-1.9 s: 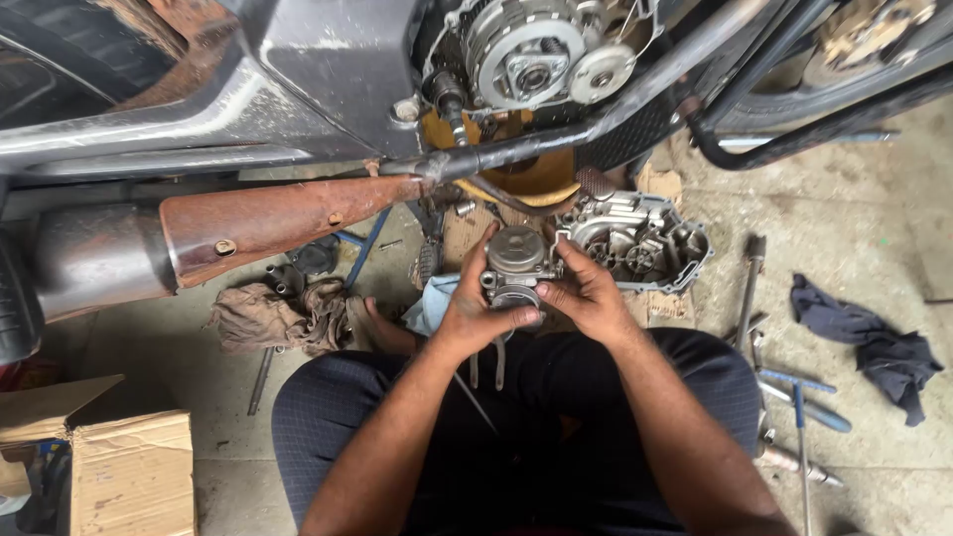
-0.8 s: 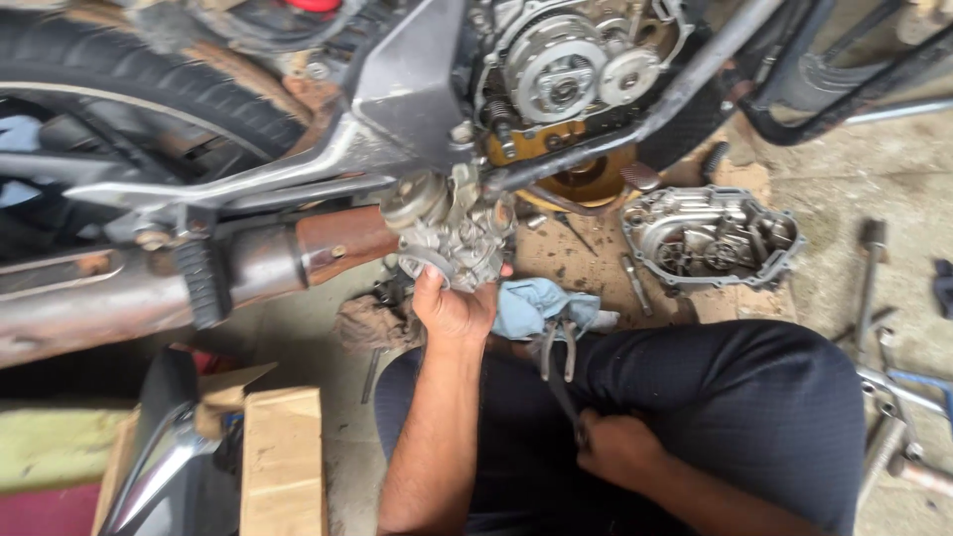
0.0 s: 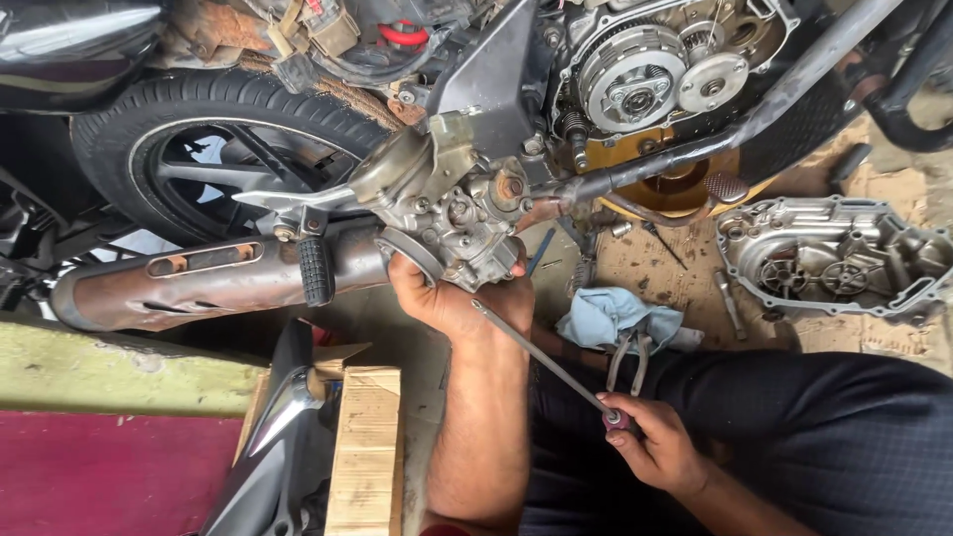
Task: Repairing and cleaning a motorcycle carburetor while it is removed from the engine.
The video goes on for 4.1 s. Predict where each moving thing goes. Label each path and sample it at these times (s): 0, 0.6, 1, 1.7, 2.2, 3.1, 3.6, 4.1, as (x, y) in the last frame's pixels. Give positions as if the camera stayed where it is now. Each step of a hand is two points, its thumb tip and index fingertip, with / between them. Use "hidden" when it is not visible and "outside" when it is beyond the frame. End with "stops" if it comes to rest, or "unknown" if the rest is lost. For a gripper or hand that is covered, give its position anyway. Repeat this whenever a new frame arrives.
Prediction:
silver metal carburetor: (447, 201) (448, 198) (468, 192) (516, 198) (484, 202) (511, 238) (576, 262) (587, 255)
long screwdriver with purple and black handle: (563, 375) (568, 366) (572, 359) (592, 363) (603, 340) (570, 377) (616, 376) (603, 369)
left hand: (399, 243)/(433, 196) (404, 237)/(444, 194) (425, 233)/(464, 188) (487, 252)/(521, 206) (483, 254)/(483, 207) (504, 276)/(488, 214) (554, 276)/(562, 245) (568, 264)/(565, 240)
right hand: (606, 434)/(601, 397) (616, 436)/(610, 399) (620, 434)/(604, 400) (595, 437)/(621, 445) (623, 374)/(631, 385) (577, 448)/(581, 434) (606, 435)/(642, 433) (645, 276)/(639, 267)

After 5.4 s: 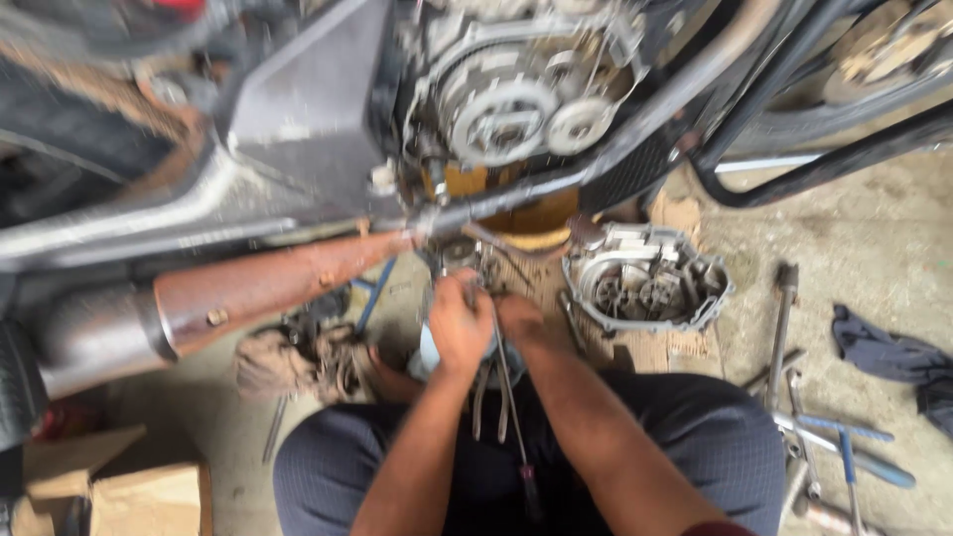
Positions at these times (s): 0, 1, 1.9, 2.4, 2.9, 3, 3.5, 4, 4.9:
left hand: (472, 287)/(457, 270) outside outside outside outside outside outside outside outside
right hand: (496, 309)/(498, 307) (499, 349)/(502, 341) outside outside outside outside outside outside outside

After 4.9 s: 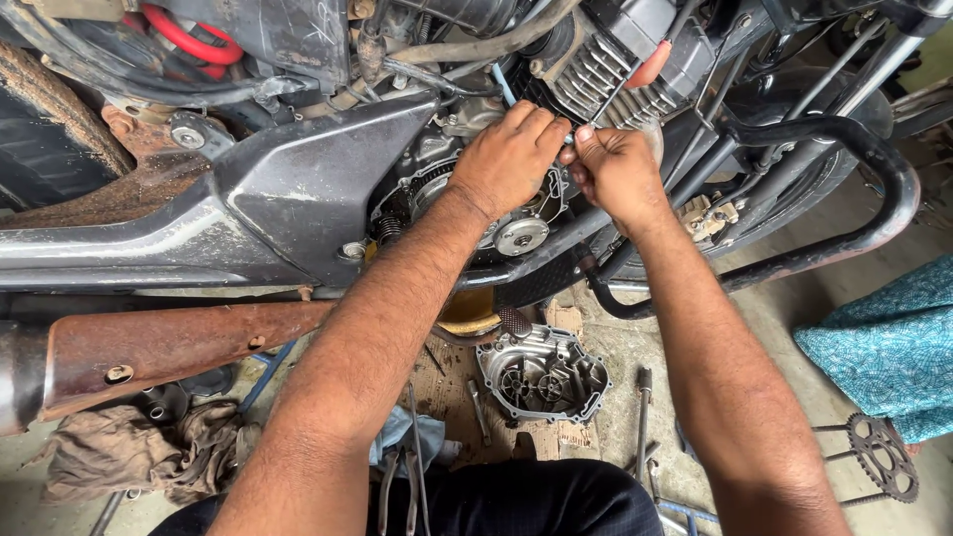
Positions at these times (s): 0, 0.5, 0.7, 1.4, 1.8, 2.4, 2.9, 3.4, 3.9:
silver metal carburetor: (404, 369) (404, 369) (404, 369) (399, 342) (401, 339) (382, 358) (361, 357) (453, 357) (537, 356)
long screwdriver with purple and black handle: (421, 476) (421, 476) (421, 476) (437, 495) (435, 486) (479, 473) (434, 492) outside outside
light blue fuel hose: (511, 101) (501, 93) (530, 125) stops
left hand: (545, 152)/(558, 123) (515, 155)/(552, 117) (496, 224)/(513, 188) (414, 376)/(360, 325) (422, 366)/(371, 340) (368, 364)/(378, 353) (351, 402)/(344, 347) (458, 409)/(424, 335) (561, 356)/(540, 337)
right hand: (577, 128)/(565, 161) (613, 286)/(582, 303) (550, 374)/(539, 390) outside outside outside outside outside outside

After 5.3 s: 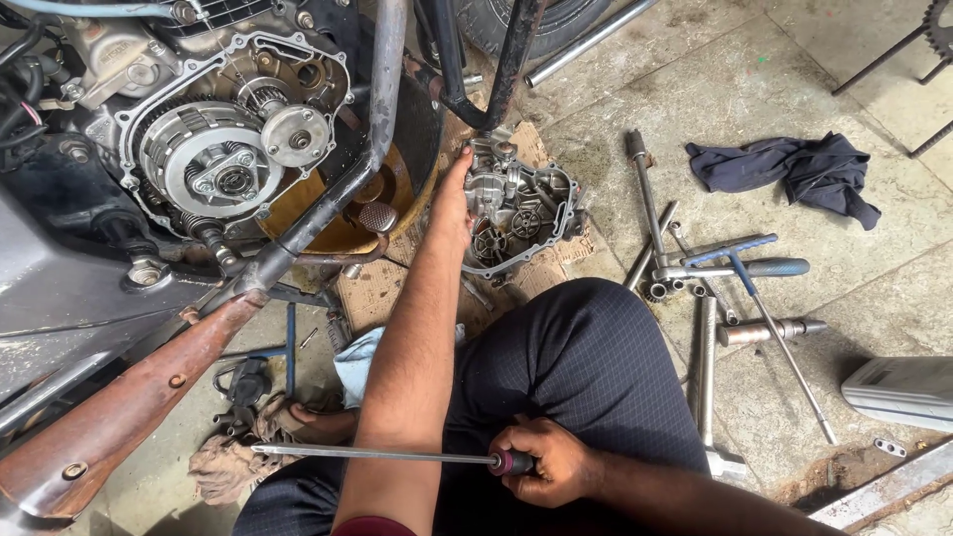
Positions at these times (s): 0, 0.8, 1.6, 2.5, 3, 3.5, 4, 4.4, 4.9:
silver metal carburetor: (490, 179) (470, 186) stops
long screwdriver with purple and black handle: (399, 456) (395, 471) stops
left hand: (466, 150)/(479, 168) (445, 160)/(461, 177) (444, 162)/(461, 180) (438, 162)/(459, 181) (439, 163)/(459, 181) (437, 166)/(461, 184) stops

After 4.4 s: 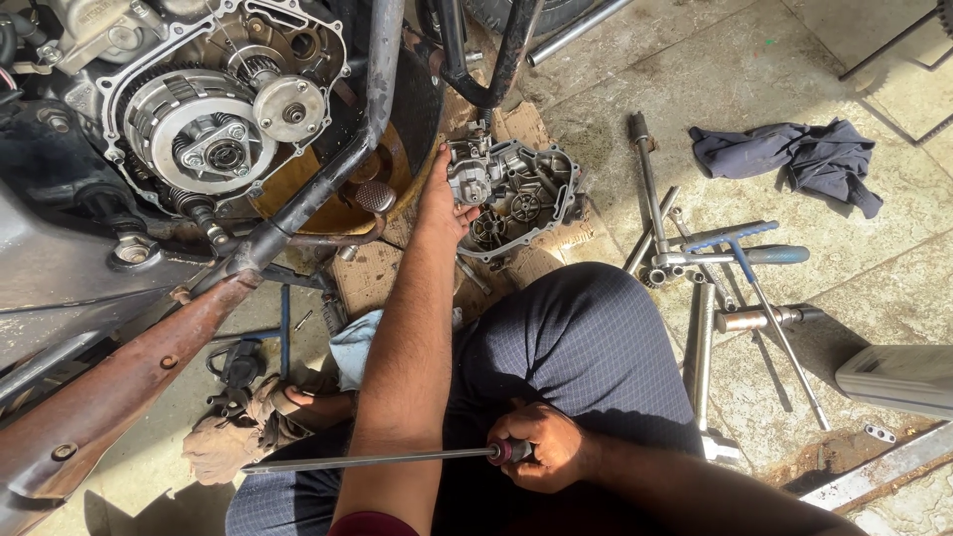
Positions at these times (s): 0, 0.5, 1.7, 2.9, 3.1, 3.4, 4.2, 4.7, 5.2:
silver metal carburetor: (472, 173) (474, 171) (443, 286) (439, 290) (429, 281) (427, 286) (421, 283) (421, 285) (429, 285)
long screwdriver with purple and black handle: (393, 459) (393, 458) (452, 436) (465, 258) (398, 258) (367, 244) (347, 238) (337, 255) (342, 255)
left hand: (443, 143)/(471, 169) (446, 142)/(471, 164) (422, 291)/(439, 272) (425, 253)/(423, 287) (408, 251)/(399, 245) (427, 286)/(439, 265) (425, 275)/(430, 267) (424, 277)/(430, 265) (452, 298)/(429, 266)
right hand: (506, 463)/(495, 449) (504, 464)/(494, 450) (532, 466)/(522, 456) (465, 222)/(505, 176) (397, 215)/(415, 179) (363, 182)/(367, 168) (334, 184)/(332, 172) (313, 198)/(318, 157) (342, 184)/(348, 205)

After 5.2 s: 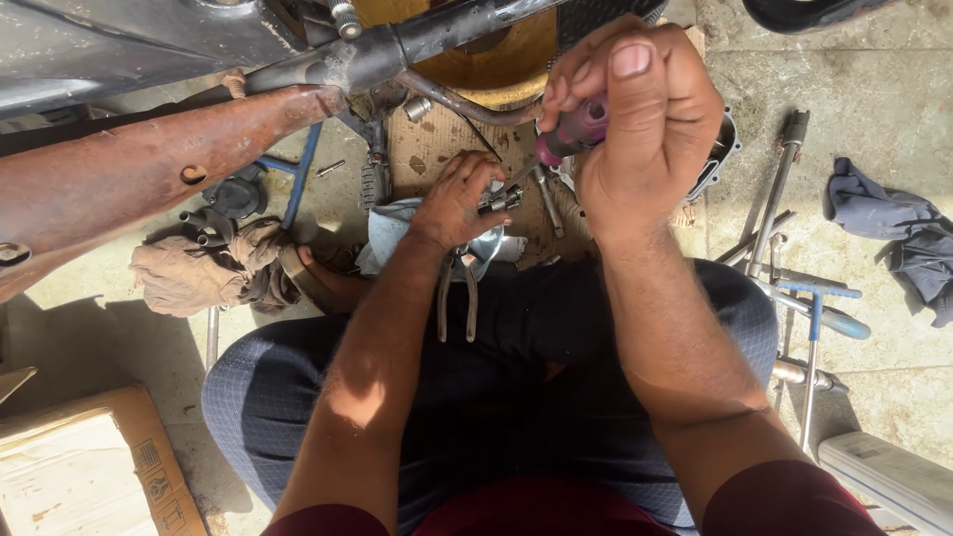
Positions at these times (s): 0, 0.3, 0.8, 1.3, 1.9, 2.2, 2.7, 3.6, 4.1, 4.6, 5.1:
silver metal carburetor: (488, 198) (495, 201) (496, 203) (496, 187) (491, 187) (487, 190) (496, 188) stops
long screwdriver with purple and black handle: (546, 152) (527, 143) (537, 142) (546, 140) (555, 158) (525, 143) (536, 118) (539, 123) (554, 120) (546, 128) (541, 140)
left hand: (507, 224)/(500, 177) (515, 211)/(505, 179) (514, 214)/(506, 180) (506, 209)/(506, 173) (492, 207)/(497, 163) (475, 203)/(490, 142) (508, 170)/(511, 159) (522, 178)/(527, 136) (524, 171)/(528, 154) (528, 177)/(508, 157) (478, 192)/(505, 177)
right hand: (642, 52)/(592, 83) (603, 41)/(559, 83) (595, 105)/(589, 154) (623, 21)/(581, 50) (621, 51)/outside (554, 73)/outside (510, 133)/(535, 18) (515, 153)/(516, 128) (521, 148)/(523, 113) (519, 157)/(523, 126) (525, 160)/(526, 137)

